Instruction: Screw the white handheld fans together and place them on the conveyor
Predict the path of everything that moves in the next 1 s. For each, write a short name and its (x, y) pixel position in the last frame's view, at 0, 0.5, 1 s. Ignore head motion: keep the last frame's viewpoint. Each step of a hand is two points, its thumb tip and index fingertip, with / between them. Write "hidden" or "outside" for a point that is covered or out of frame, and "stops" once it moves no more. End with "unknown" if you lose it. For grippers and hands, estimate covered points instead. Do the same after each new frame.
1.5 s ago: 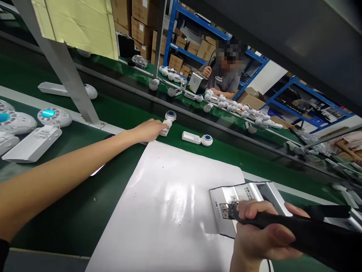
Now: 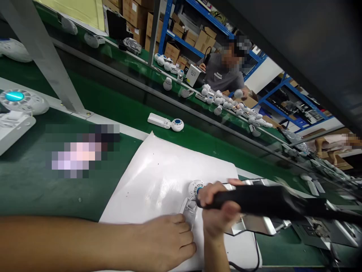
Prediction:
black electric screwdriver: (266, 202) (283, 226) (251, 191)
right hand: (244, 208)/(236, 186) (308, 235)/(281, 199) (238, 194)/(231, 180)

